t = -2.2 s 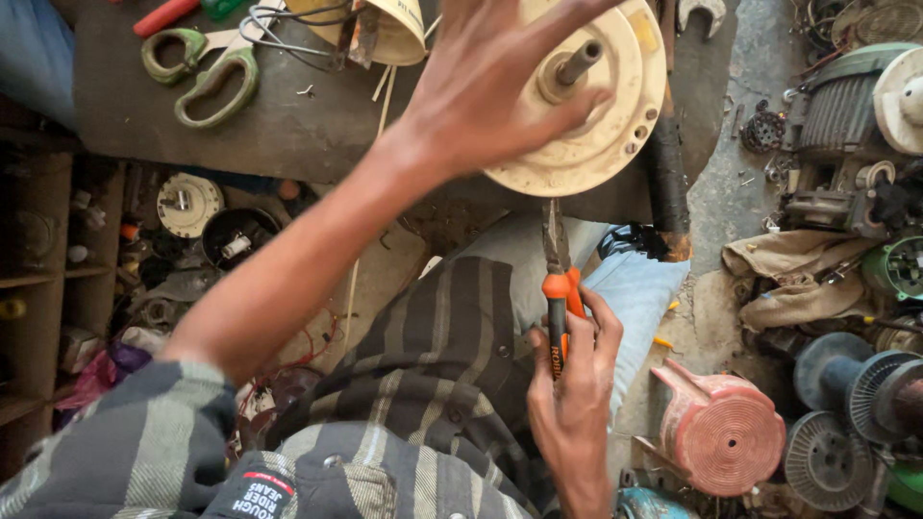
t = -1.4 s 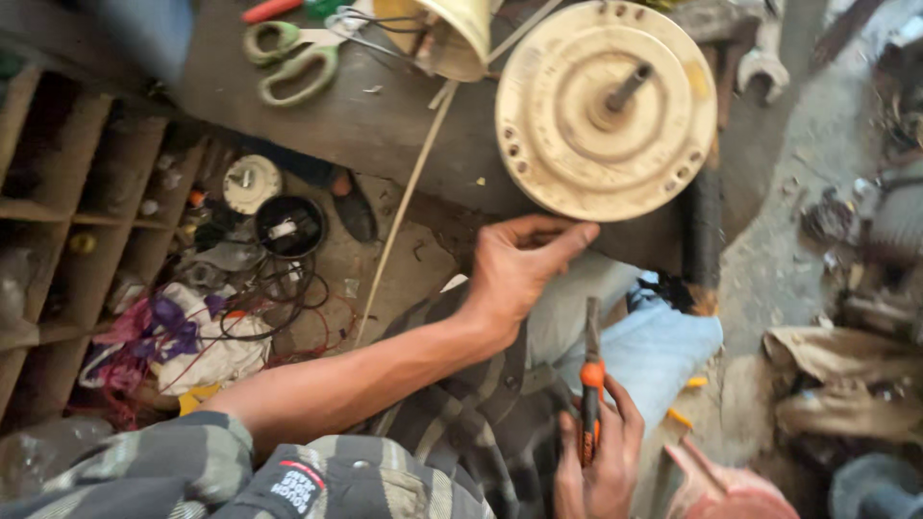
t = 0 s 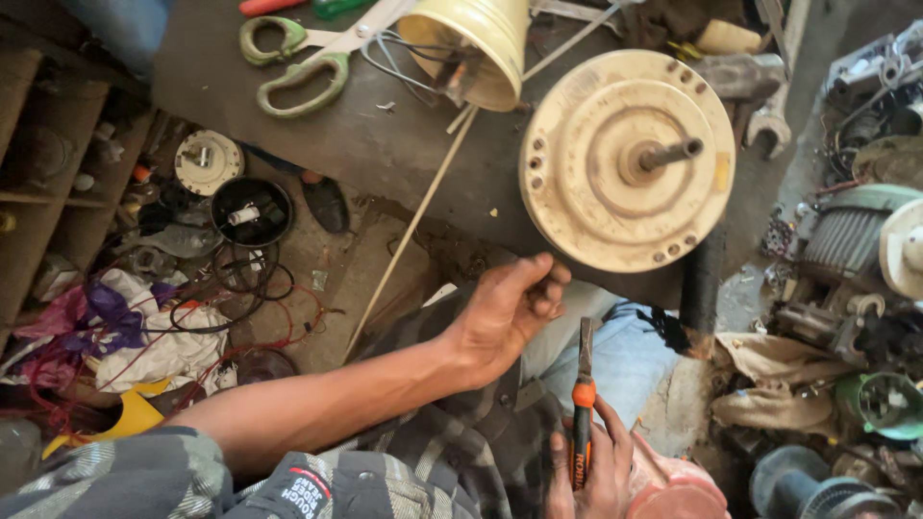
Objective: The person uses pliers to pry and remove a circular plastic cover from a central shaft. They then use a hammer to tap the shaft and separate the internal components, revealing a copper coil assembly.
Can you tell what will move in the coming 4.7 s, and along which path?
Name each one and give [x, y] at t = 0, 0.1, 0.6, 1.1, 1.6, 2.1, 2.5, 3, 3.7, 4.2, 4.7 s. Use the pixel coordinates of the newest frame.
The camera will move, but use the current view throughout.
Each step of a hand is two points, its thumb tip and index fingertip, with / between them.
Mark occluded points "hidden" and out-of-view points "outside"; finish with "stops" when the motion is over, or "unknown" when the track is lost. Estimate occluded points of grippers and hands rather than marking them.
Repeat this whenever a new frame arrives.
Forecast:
orange-handled pliers: [584, 396] [583, 395] [592, 365] [605, 382] [799, 116] [720, 23] stops
round cream fan motor with shaft: [629, 161] [629, 161] [629, 161] [629, 161] [635, 168] [637, 192] [636, 186] [632, 239] [673, 266] hidden hidden
cream round cover with rusty inside: hidden hidden hidden hidden hidden [608, 117] [626, 137] [605, 192] [618, 211] [659, 181] [659, 199]
left hand: [545, 262]/[559, 280] [531, 264]/[548, 279] [511, 133]/[499, 127] [510, 141]/[495, 134] [587, 178]/[546, 134] [588, 197]/[566, 129] [586, 242]/[610, 152] [554, 272]/[596, 175] [592, 212]/[638, 138] [620, 218]/[650, 71] [641, 286]/[774, 162]
right hand: [556, 435]/[572, 421] [557, 433]/[574, 420] [565, 410]/[581, 394] [579, 422]/[593, 408] [776, 184]/[812, 162] [738, 170]/[725, 131] [653, 205]/[762, 126] [587, 282]/[714, 189] [644, 274]/[742, 180] [781, 218]/[780, 157] [708, 257]/[746, 240]

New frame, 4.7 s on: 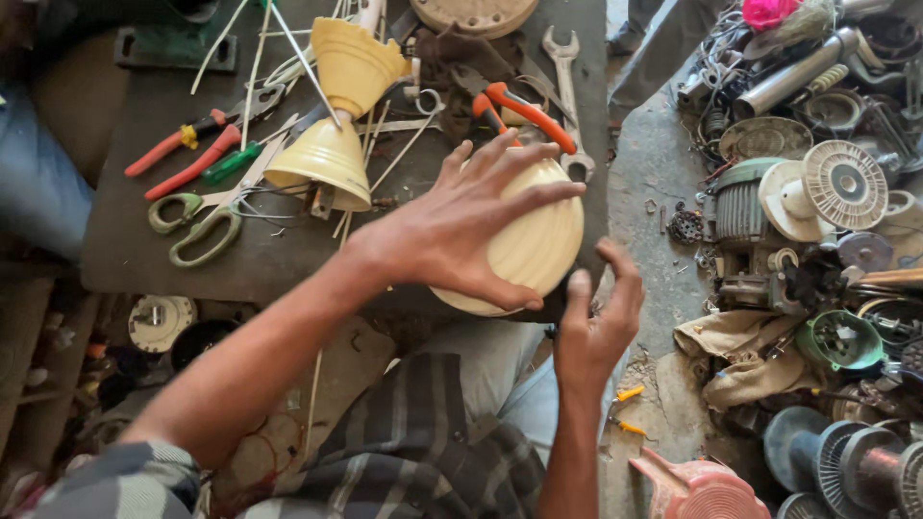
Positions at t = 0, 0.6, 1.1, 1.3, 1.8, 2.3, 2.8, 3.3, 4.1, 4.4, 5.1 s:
orange-handled pliers: [503, 105] [503, 105] [529, 100] [671, 141] [535, 304] [546, 317] [487, 302] [473, 324] [610, 234] [570, 284] [581, 320]
cream round cover with rusty inside: [512, 238] [508, 258] [516, 245] [513, 235] [489, 200] [490, 199] [486, 190] [485, 195] [502, 207] [506, 223] [489, 205]
left hand: [528, 308]/[576, 188] [528, 332]/[573, 229] [554, 318]/[596, 208] [568, 290]/[597, 173] [555, 192]/[546, 116] [553, 175]/[550, 116] [543, 153]/[541, 104] [542, 147]/[550, 87] [495, 135]/[457, 126] [550, 159]/[548, 117] [567, 148]/[542, 125]
right hand: [581, 267]/[605, 245] [585, 168]/[595, 147] [527, 162]/[501, 100] [621, 204]/[688, 139] [486, 333]/[553, 322] [494, 332]/[571, 313] [452, 340]/[512, 299] [437, 347]/[489, 295] [561, 235]/[608, 197] [540, 253]/[593, 220] [561, 294]/[624, 274]

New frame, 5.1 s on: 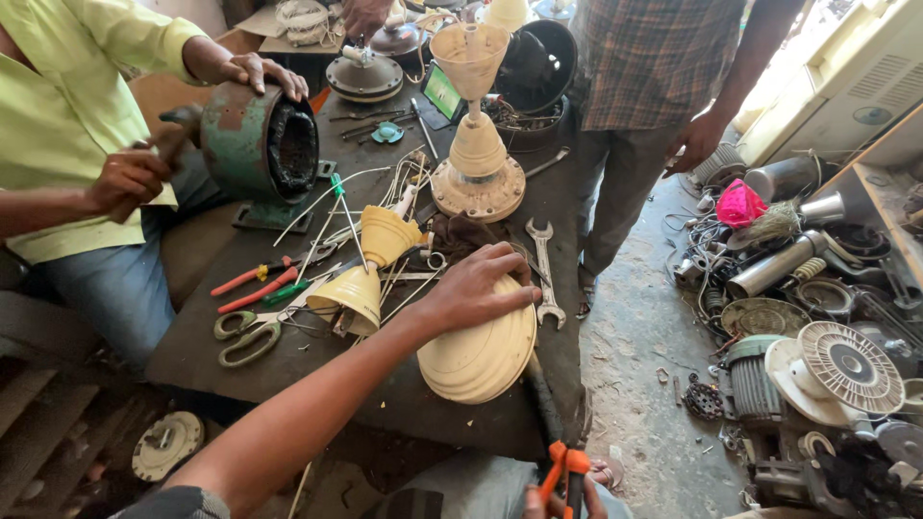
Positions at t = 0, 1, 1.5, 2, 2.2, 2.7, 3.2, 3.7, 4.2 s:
orange-handled pliers: [565, 464] [557, 449] [553, 442] [551, 420] [557, 423] [573, 434] [593, 440] [513, 418] [535, 436]
left hand: [538, 298]/[522, 282] [531, 280]/[520, 272] [530, 283]/[520, 274] [531, 293]/[521, 281] [535, 294]/[527, 288] [525, 294]/[522, 288] [512, 286]/[515, 286] stops
right hand: [545, 435]/[607, 422] [562, 431]/[618, 412] [546, 406]/[602, 393] [538, 405]/[595, 392] [535, 405]/[591, 393] [515, 458]/[583, 448] [522, 461]/[579, 449] [463, 475]/[523, 439] [471, 471]/[532, 438]

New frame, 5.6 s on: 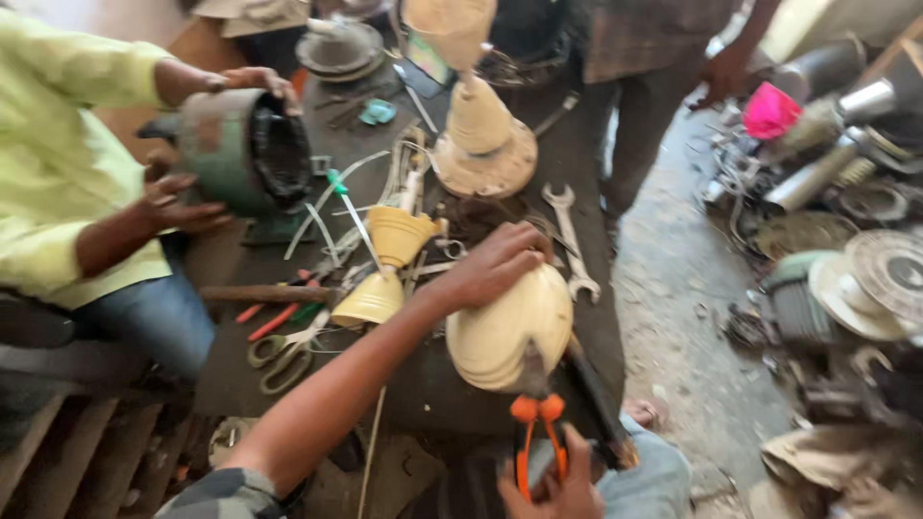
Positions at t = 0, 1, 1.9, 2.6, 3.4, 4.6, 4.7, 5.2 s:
orange-handled pliers: [537, 415] [587, 432] [620, 383] [594, 299] [584, 287] stops
round cream fan motor with shaft: hidden [545, 339] [505, 318] [505, 318] [505, 318] [523, 348] stops
cream round cover with rusty inside: [508, 324] [497, 326] [463, 305] [439, 322] [421, 300] [433, 258] [433, 259] [452, 226]
left hand: [538, 262]/[545, 260] [526, 264]/[533, 265] [486, 317]/[490, 271] [449, 335]/[451, 303] [399, 299]/[394, 293] [409, 262]/[417, 260] [416, 255]/[423, 256] [405, 225]/[413, 206]
right hand: [504, 460]/[564, 421] [529, 473]/[598, 449] [579, 414]/[638, 379] [595, 341]/[625, 294] [627, 329]/[651, 310] [569, 356]/[605, 328] stops

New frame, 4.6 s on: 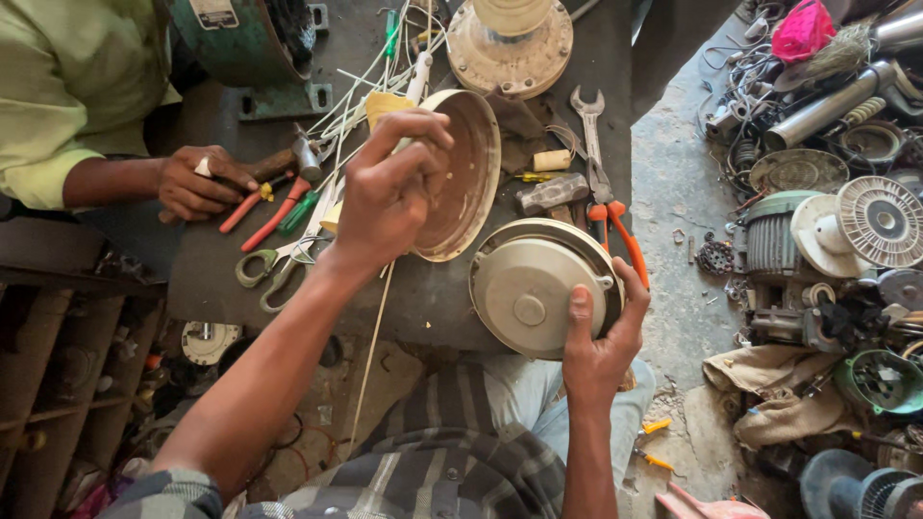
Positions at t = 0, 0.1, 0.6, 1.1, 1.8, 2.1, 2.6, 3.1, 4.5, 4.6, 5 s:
cream round cover with rusty inside: [451, 176] [451, 177] [472, 136] [500, 146] [499, 138] stops
yellow double-cone fan canopies on rod: [372, 151] [372, 151] [372, 151] [372, 151] [372, 151] [351, 150] stops
small metal screws: hidden hidden hidden hidden [439, 245] [439, 245] [440, 247] [452, 186] [514, 161] stops
left hand: [417, 175]/[428, 174] [425, 167]/[435, 169] [410, 126]/[424, 103] [464, 161]/[474, 128] [434, 281]/[442, 253] [393, 263]/[390, 221] [411, 256]/[435, 232] [450, 205]/[453, 182] [459, 243]/[461, 198] [457, 208]/[444, 155] [417, 257]/[430, 227]

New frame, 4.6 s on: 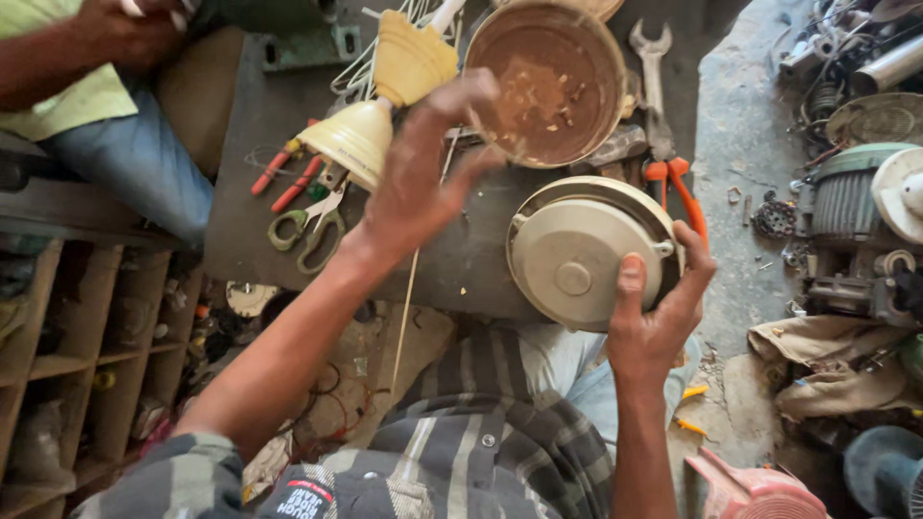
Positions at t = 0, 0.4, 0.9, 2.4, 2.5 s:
left hand: [495, 167]/[482, 107] [450, 219]/[464, 187] [459, 216]/[475, 174] [490, 193]/[507, 172] [486, 161]/[491, 85]

